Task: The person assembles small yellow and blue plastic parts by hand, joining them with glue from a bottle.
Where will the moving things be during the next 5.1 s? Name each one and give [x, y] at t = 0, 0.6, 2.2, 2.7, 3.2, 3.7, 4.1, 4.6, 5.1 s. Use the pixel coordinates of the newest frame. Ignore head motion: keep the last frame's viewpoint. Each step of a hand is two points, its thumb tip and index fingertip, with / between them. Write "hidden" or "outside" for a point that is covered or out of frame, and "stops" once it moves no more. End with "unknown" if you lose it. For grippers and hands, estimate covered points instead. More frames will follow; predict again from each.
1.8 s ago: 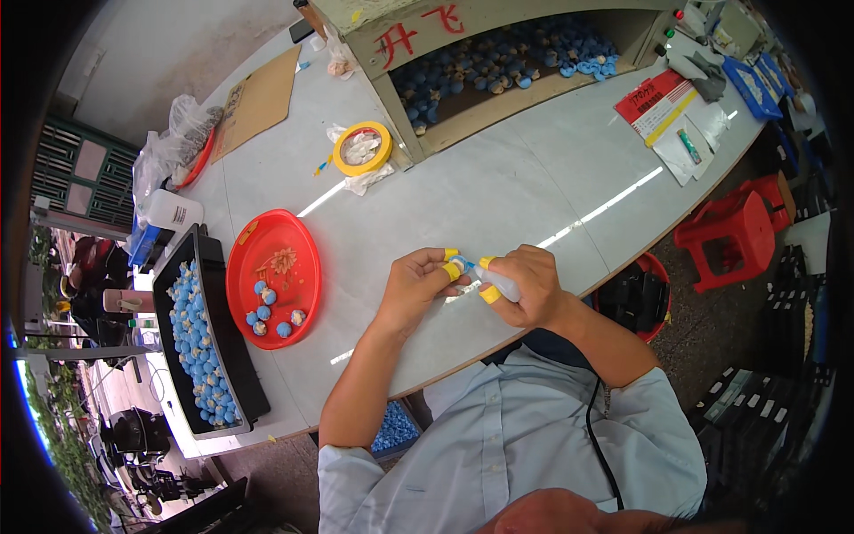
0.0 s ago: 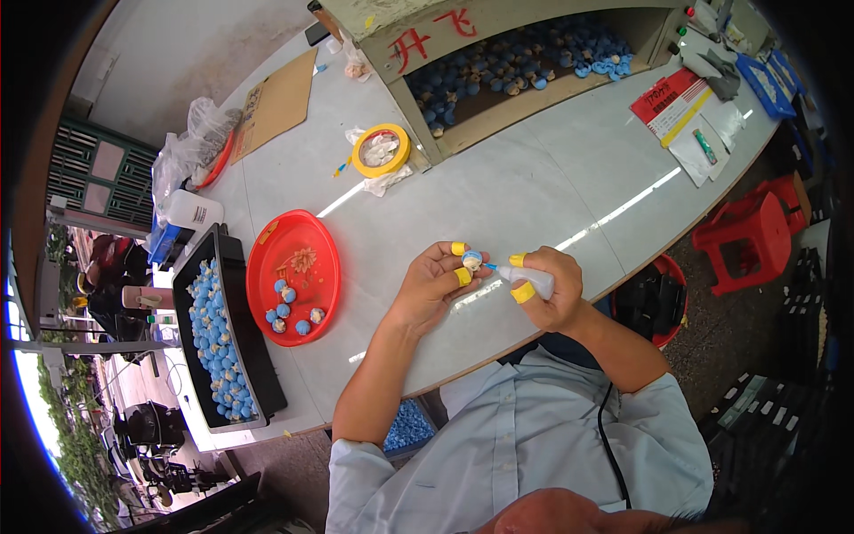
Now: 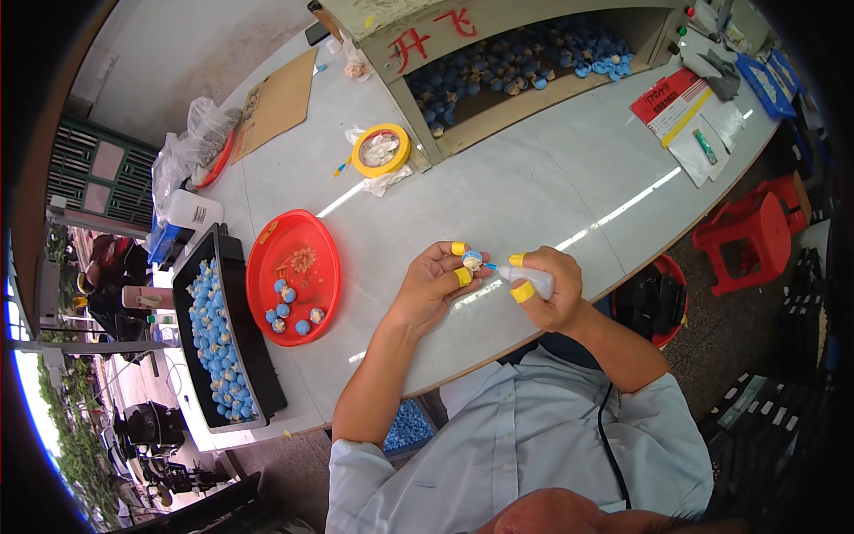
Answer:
translucent glue bottle with blue nozzle: [528, 279] [528, 277] [664, 179] [634, 173] stops
small blue and cream doll head: [472, 260] [472, 261] [471, 257] [479, 252] [475, 249] [456, 236] [462, 238] [468, 234] [470, 239]
small blue plastic cap piece: hidden hidden hidden hidden [472, 131] [467, 194] [464, 235] [474, 227] [478, 235]
left hand: [472, 269]/[470, 248] [472, 270]/[470, 247] [467, 260]/[470, 247] [476, 258]/[476, 242] [471, 252]/[473, 240] [459, 243]/[456, 232] [462, 244]/[457, 232] [459, 241]/[462, 229] [464, 245]/[466, 229]
right hand: [515, 280]/[524, 265] [515, 279]/[524, 261] [655, 164]/[676, 155] [470, 120]/[467, 106] [489, 132]/[481, 126] [475, 196]/[471, 179] [476, 237]/[469, 221] [485, 231]/[478, 215] [493, 236]/[480, 222]

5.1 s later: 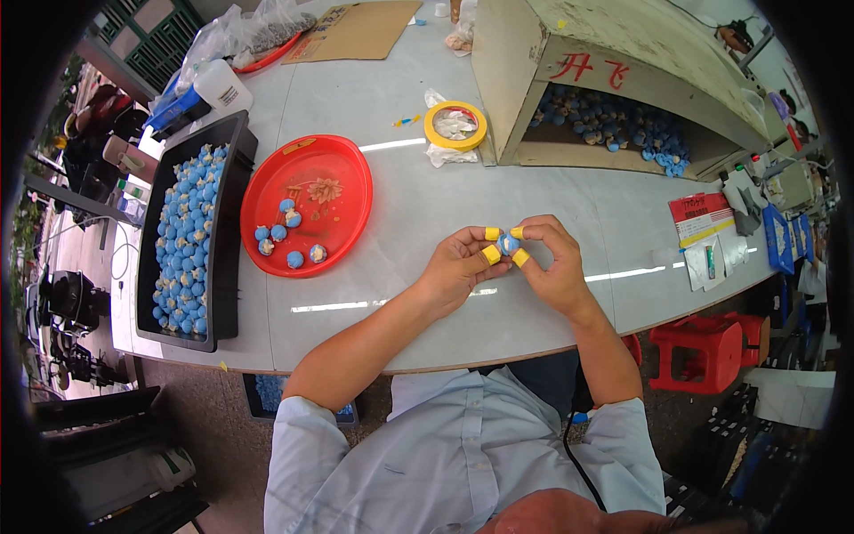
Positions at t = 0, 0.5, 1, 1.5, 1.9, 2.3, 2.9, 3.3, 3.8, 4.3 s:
small blue plastic cap piece: [512, 244] [511, 246] [511, 249] [509, 247] [496, 243] [492, 241] [494, 249] [493, 247] hidden hidden
left hand: [496, 247]/[501, 234] [500, 250]/[502, 236] [503, 251]/[505, 242] [500, 247]/[504, 240] [484, 235]/[495, 241] [480, 233]/[487, 239] [488, 242]/[490, 245] stops
right hand: [525, 251]/[523, 234] [530, 257]/[521, 241] [532, 258]/[524, 246] [521, 252]/[521, 239] [499, 243]/[508, 243] [493, 222]/[493, 246] [501, 229]/[506, 251] stops

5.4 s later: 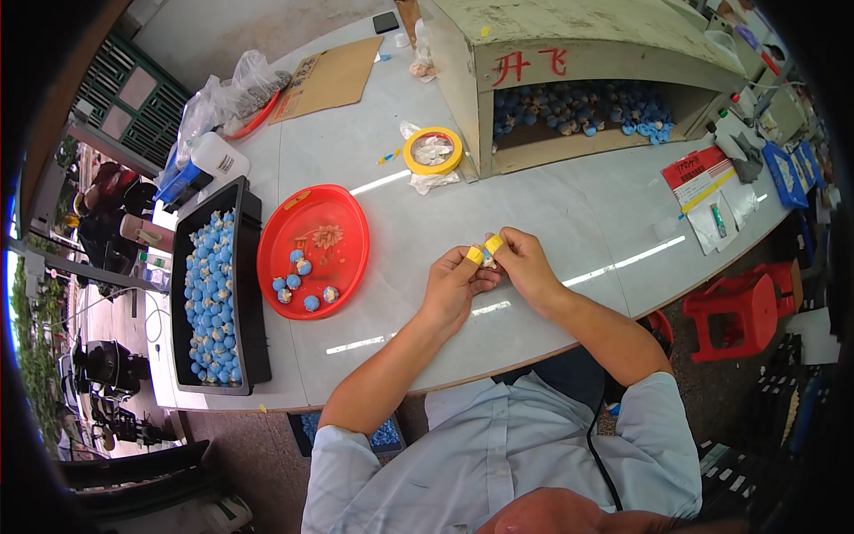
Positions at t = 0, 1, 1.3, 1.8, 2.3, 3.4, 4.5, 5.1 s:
left hand: [476, 246]/[488, 255] [483, 248]/[490, 243] [479, 246]/[484, 235] [475, 243]/[474, 233] [481, 252]/[481, 240] [481, 258]/[478, 241] stops
right hand: [493, 239]/[501, 258] [506, 222]/[504, 240] [514, 220]/[514, 240] [501, 242]/[500, 236] [497, 250]/[496, 242] [497, 248]/[497, 244] stops

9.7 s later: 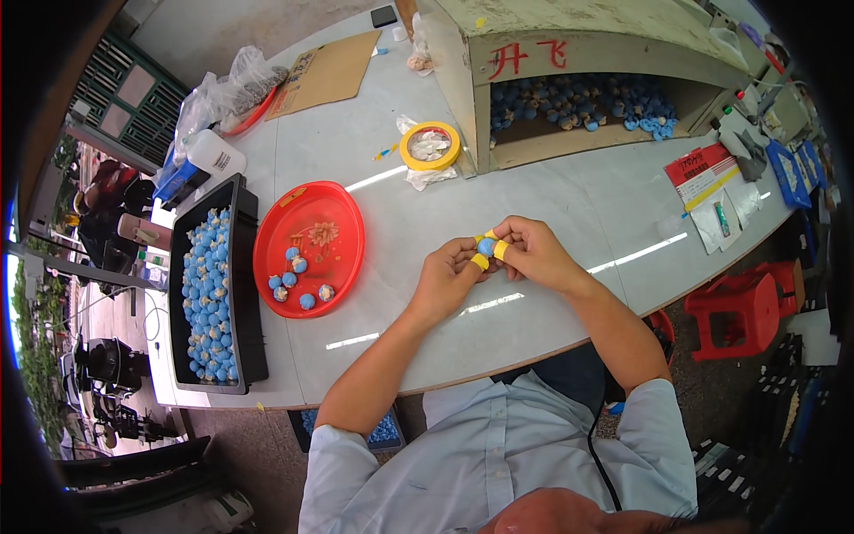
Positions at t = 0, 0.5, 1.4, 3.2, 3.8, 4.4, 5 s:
right hand: [497, 247]/[491, 242] [499, 251]/[490, 246] [497, 255]/[495, 231] [491, 267]/[498, 266] [496, 269]/[500, 267] [501, 253]/[505, 245] [502, 252]/[503, 242]

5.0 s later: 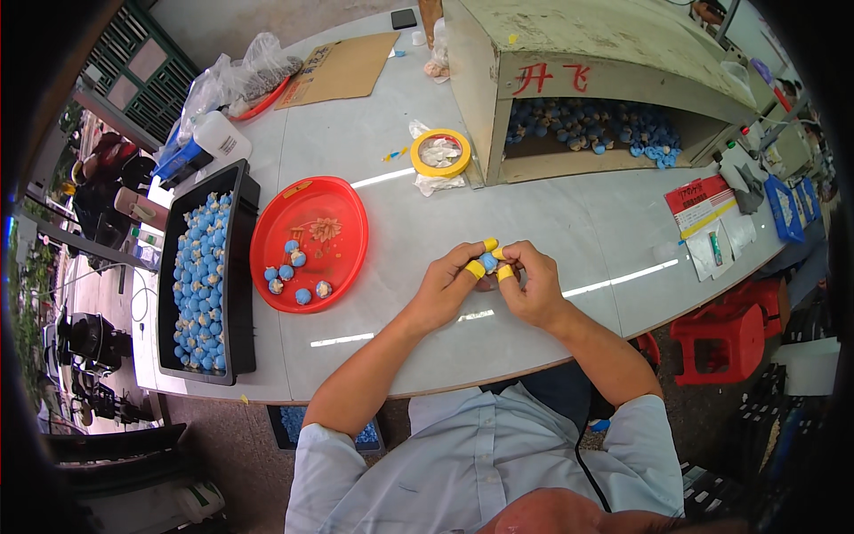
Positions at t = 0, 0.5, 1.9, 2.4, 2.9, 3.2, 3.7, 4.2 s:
left hand: [481, 262]/[495, 245] [478, 265]/[496, 249] [479, 255]/[480, 244] [479, 262]/[481, 250] [480, 264]/[480, 252] stops

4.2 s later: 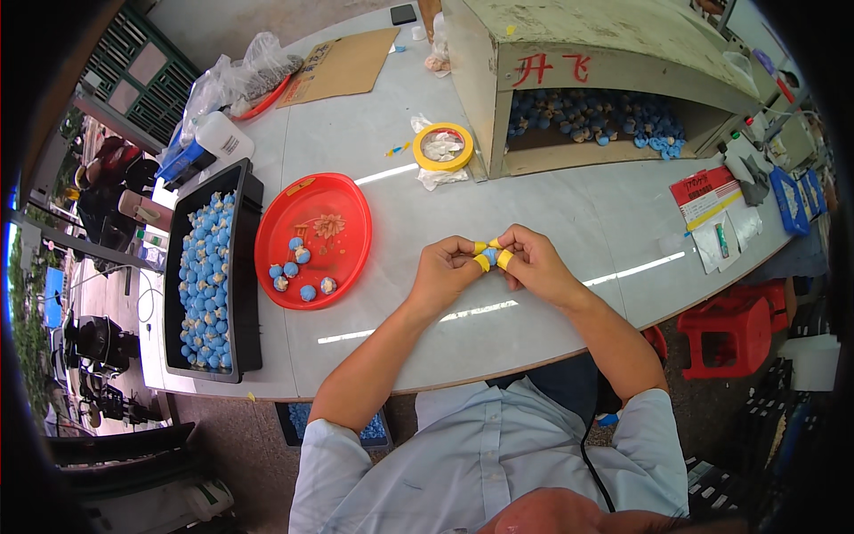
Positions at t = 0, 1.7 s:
small blue and cream doll head: [490, 256] [297, 290]
small blue plastic cap piece: [490, 255] [295, 290]
left hand: [486, 259]/[485, 251] [464, 250]/[470, 248]
right hand: [501, 258]/[496, 251] [541, 147]/[538, 139]

